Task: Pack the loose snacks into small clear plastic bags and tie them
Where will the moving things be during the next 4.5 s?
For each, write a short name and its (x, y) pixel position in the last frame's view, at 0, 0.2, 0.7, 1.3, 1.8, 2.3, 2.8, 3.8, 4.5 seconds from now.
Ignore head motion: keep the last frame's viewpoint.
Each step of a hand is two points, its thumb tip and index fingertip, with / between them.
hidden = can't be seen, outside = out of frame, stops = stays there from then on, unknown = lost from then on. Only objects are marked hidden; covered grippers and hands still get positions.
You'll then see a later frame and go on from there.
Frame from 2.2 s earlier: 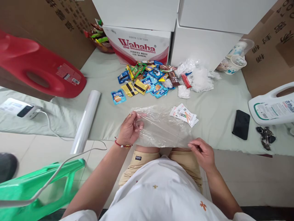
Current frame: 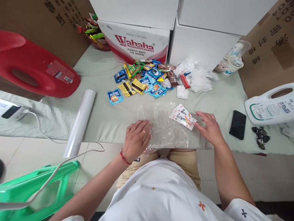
clear plastic sheet: (163, 126) (162, 127) (162, 127) (161, 127) (158, 131) (159, 130) (163, 130) (174, 129) (163, 125)
white snack packets: (183, 117) (181, 116) (192, 117) (161, 124) (161, 124) (161, 121) (164, 125) (170, 127) (161, 123)
left hand: (148, 133)/(151, 127) (148, 133)/(151, 123) (145, 133)/(147, 123) (140, 109)/(135, 110) (137, 127)/(135, 132) (136, 129)/(133, 134) (137, 119)/(134, 124) (168, 117)/(166, 101) (151, 114)/(153, 113)
right hand: (191, 124)/(192, 115) (182, 122)/(186, 112) (191, 120)/(193, 113) (138, 161)/(135, 149) (169, 139)/(170, 137) (162, 127)/(164, 116) (165, 146)/(167, 135) (177, 116)/(178, 118) (167, 132)/(159, 130)

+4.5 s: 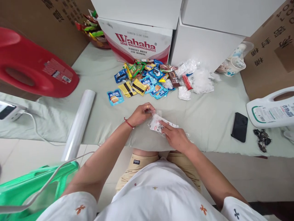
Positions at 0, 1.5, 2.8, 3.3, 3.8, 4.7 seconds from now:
clear plastic sheet: (164, 126) (163, 129) (168, 132) (170, 132) (167, 131) (167, 130)
white snack packets: (163, 125) (163, 128) (168, 133) (170, 132) (167, 131) (167, 131)
left hand: (153, 116)/(154, 115) (145, 115)/(145, 116) (162, 134)/(169, 128) (163, 127)/(165, 124) (163, 125)/(162, 122) (160, 120)/(161, 120)
right hand: (168, 134)/(161, 132) (179, 136)/(180, 137) (169, 129)/(174, 134) (172, 126)/(173, 125) (168, 126)/(171, 124) (174, 134)/(173, 125)

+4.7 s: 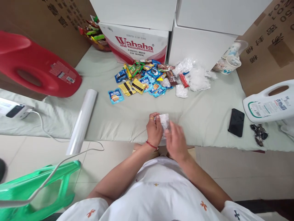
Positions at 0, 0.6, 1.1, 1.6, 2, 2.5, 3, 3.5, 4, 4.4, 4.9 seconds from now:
clear plastic sheet: (164, 124) (166, 130) (164, 138) (176, 119) (211, 115) (235, 50) stops
white snack packets: (164, 124) (166, 130) (164, 138) (176, 119) (211, 115) (235, 50) stops
clear plastic sheet: (184, 66) (184, 66) (184, 66) (184, 66) (184, 66) (184, 66) (181, 79) (182, 110) (213, 112) (204, 120) (177, 121)
small plastic-wrapped white bundle: (182, 91) (182, 91) (182, 91) (182, 91) (182, 91) (182, 91) (182, 91) (170, 109) (185, 95) (191, 98) (191, 98)
left hand: (157, 116)/(159, 116) (162, 115)/(164, 119) (161, 116)/(167, 123) (177, 121)/(177, 124) (172, 125)/(170, 129) (155, 131)/(143, 137) (154, 129)/(146, 135) (174, 109)/(171, 113) (195, 103)/(187, 91) (195, 120)/(193, 125) (162, 112)/(163, 117)
right hand: (171, 129)/(170, 121) (169, 124)/(168, 131) (171, 135)/(164, 127) (176, 126)/(177, 121) (217, 109)/(220, 113) (211, 81)/(208, 83) (188, 91)/(189, 93) (196, 116)/(197, 119) (226, 122)/(224, 123) (214, 122)/(214, 125) (205, 117)/(204, 120)

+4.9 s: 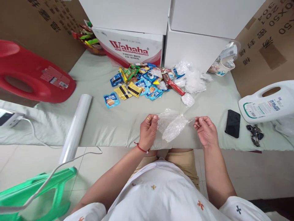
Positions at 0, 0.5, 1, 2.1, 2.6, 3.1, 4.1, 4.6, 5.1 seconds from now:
clear plastic sheet: (173, 125) (152, 125) (154, 123) (149, 135) (145, 133) (148, 134) (155, 134) (153, 137) (161, 136)
left hand: (158, 116)/(160, 120) (138, 118)/(142, 122) (132, 107)/(128, 106) (150, 137)/(148, 141) (147, 139)/(149, 143) (155, 149)/(149, 144) (130, 141)/(131, 144) (120, 145)/(121, 144) (150, 125)/(149, 134)
right hand: (201, 120)/(201, 122) (171, 120)/(172, 122) (184, 131)/(187, 132) (167, 154)/(161, 150) (148, 157)/(146, 152) (161, 138)/(157, 139) (179, 137)/(178, 131) (172, 121)/(171, 126) (176, 124)/(175, 129)

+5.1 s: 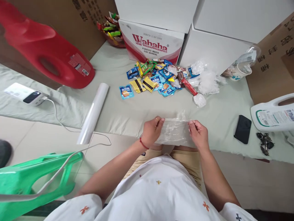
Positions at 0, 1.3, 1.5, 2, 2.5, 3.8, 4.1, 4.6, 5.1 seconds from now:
clear plastic sheet: (175, 131) (175, 128) (173, 123) (165, 117) (161, 118) (164, 124) stops
bunch of blue snack packets: (166, 90) (166, 90) (166, 90) (166, 90) (166, 90) (167, 95) (170, 87) (163, 117) (162, 119)
left hand: (164, 120)/(161, 128) (165, 108)/(164, 112) (155, 102)/(155, 107) (145, 97)/(143, 95) (152, 111)/(153, 101) (154, 117)/(156, 107) (154, 117)/(155, 107) (151, 114)/(156, 106) (152, 114)/(155, 106)
right hand: (189, 122)/(186, 127) (184, 114)/(184, 113) (188, 106)/(187, 110) (184, 99)/(184, 103) (186, 97)/(186, 99) (169, 98)/(167, 86) (174, 92)/(176, 88) (165, 119)/(165, 117) (164, 115)/(161, 109)

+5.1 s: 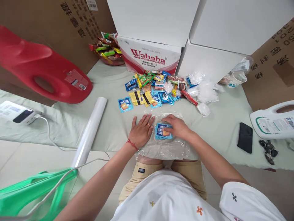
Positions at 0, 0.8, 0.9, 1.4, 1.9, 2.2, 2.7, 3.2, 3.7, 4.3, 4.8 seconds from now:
clear plastic sheet: (166, 138) (166, 138) (166, 138) (166, 138) (166, 138) (166, 138) (162, 135) (162, 136) (162, 137) (163, 139) (163, 143)
blue snack packet: hidden (174, 115) (163, 128) (163, 130) stops
blue snack packet: hidden hidden hidden hidden (185, 103) (164, 127) (164, 128) (164, 128) (164, 128) (164, 128) (164, 131)
blue snack packet: (156, 99) (156, 99) (156, 99) (156, 99) (156, 99) (156, 99) (156, 99) (158, 100) (166, 127) (164, 128) (164, 130)
left hand: (152, 126)/(156, 117) (152, 126)/(155, 117) (152, 126)/(155, 117) (152, 126)/(155, 117) (154, 128)/(155, 118) (152, 126)/(154, 118) (135, 113)/(138, 112) (153, 114)/(157, 108) (162, 112)/(162, 113) (164, 116)/(164, 117) (158, 140)/(163, 137)
right hand: (165, 127)/(162, 121) (175, 110)/(172, 108) (163, 123)/(159, 124) (171, 97)/(174, 98) (189, 102)/(192, 103) (170, 125)/(173, 127) (169, 105)/(166, 106) (162, 99)/(163, 97) (172, 123)/(175, 119) (173, 119)/(174, 106) (173, 136)/(166, 134)

